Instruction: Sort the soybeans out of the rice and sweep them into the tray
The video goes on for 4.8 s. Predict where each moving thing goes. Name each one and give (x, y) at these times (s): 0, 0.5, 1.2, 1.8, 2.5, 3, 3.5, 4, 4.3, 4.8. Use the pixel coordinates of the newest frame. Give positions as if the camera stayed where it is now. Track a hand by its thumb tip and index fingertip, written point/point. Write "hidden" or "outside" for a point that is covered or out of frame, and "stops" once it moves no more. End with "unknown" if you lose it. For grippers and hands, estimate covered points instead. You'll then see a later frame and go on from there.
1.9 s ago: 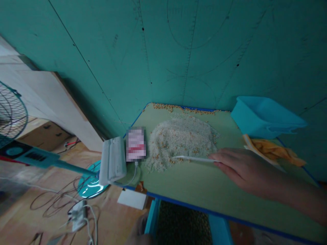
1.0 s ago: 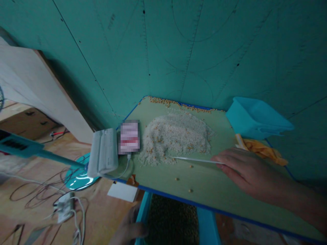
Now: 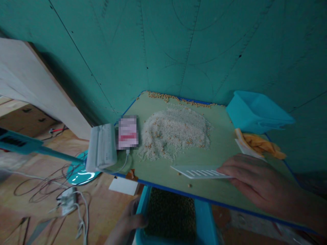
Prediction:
white slotted plastic scraper: (203, 173) (199, 209) (233, 149) (235, 155) (221, 169) (208, 181) (186, 145) (200, 116) (189, 131) (188, 138)
blue plastic tray of beans: (175, 216) (182, 221) (183, 221) (183, 222) (181, 222) (179, 221) (174, 220) stops
left hand: (147, 225)/(157, 193) (156, 218)/(165, 195) (158, 217)/(165, 195) (157, 221)/(164, 193) (156, 221)/(164, 189) (153, 222)/(162, 201) (148, 222)/(156, 193) (147, 223)/(154, 198) (146, 224)/(155, 195) (149, 225)/(159, 195)
right hand: (233, 179)/(219, 175) (247, 225)/(221, 223) (250, 153)/(241, 147) (254, 160)/(244, 154) unknown

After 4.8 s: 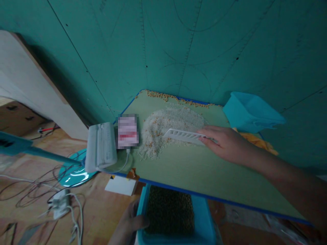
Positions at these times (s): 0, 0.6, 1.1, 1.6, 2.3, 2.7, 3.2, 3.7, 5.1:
white slotted plastic scraper: (189, 137) (191, 148) (189, 146) (187, 150) (190, 169) (183, 200) (173, 144) (155, 135) (180, 147)
blue plastic tray of beans: (174, 216) (175, 216) (174, 216) (174, 216) (171, 214) (174, 217) (171, 217) (164, 217) (169, 215)
left hand: (152, 223)/(160, 193) (151, 222)/(160, 195) (149, 225)/(157, 194) (150, 225)/(158, 198) (146, 221)/(154, 195) (147, 222)/(156, 200) (144, 225)/(152, 202) (139, 227)/(146, 198) (143, 224)/(152, 198)
right hand: (202, 137)/(194, 135) (209, 150)/(200, 149) (206, 149)/(197, 147) (205, 152)/(195, 152) (215, 172)/(200, 174) (220, 201)/(201, 207) (193, 143)/(184, 144) (167, 121)/(161, 125) (197, 142)/(188, 142)

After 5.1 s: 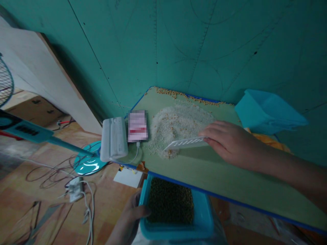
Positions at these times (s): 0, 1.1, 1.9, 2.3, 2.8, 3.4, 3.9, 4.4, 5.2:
white slotted plastic scraper: (189, 143) (193, 156) (195, 160) (195, 160) (196, 162) (197, 170) (197, 179) (200, 192) (199, 169)
blue plastic tray of beans: (175, 207) (177, 208) (177, 208) (177, 208) (178, 208) (179, 208) (179, 209) (189, 209) (180, 206)
left hand: (151, 212)/(159, 190) (154, 211)/(161, 191) (154, 213)/(162, 194) (155, 212)/(163, 190) (155, 212)/(163, 191) (155, 213)/(164, 191) (156, 213)/(165, 190) (166, 211)/(175, 187) (159, 211)/(166, 190)
right hand: (207, 138)/(198, 139) (218, 155)/(210, 156) (220, 159)/(211, 161) (221, 158)/(212, 158) (221, 160)/(212, 161) (223, 169)/(213, 171) (230, 178)/(215, 180) (235, 186)/(220, 193) (214, 163)/(207, 165)

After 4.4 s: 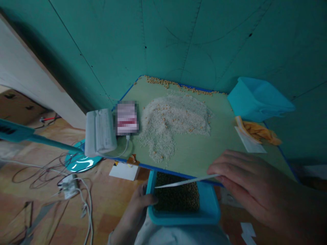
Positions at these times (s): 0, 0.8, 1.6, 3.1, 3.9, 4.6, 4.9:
white slotted plastic scraper: (190, 181) (190, 159) (202, 143) (193, 154) (190, 160) (199, 151) (191, 159)
blue plastic tray of beans: (181, 197) (173, 196) (168, 194) (167, 192) (167, 193) (165, 187) (162, 188)
pile of rice mixed with soybeans: (174, 120) (174, 120) (171, 122) (172, 122) (171, 122) (166, 120) (166, 120)
left hand: (158, 201)/(167, 178) (151, 202)/(158, 182) (148, 202)/(156, 180) (145, 201)/(153, 182) (146, 198)/(151, 182) (146, 200)/(149, 186) (145, 200)/(147, 185)
right hand: (224, 172)/(210, 181) (205, 152)/(197, 154) (208, 135)/(203, 135) (202, 148)/(194, 147) (198, 147)/(190, 148) (206, 138)/(200, 138) (201, 148)/(196, 144)

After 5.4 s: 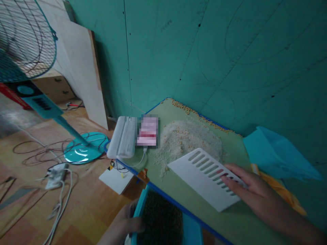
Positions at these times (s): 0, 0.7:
right hand: (223, 176)/(213, 171) (224, 184)/(214, 178)

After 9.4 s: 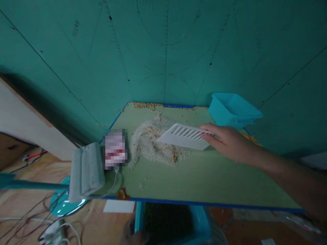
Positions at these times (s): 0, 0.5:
white slotted plastic scraper: (185, 136) (189, 149)
right hand: (202, 135)/(195, 134) (204, 147)/(196, 145)

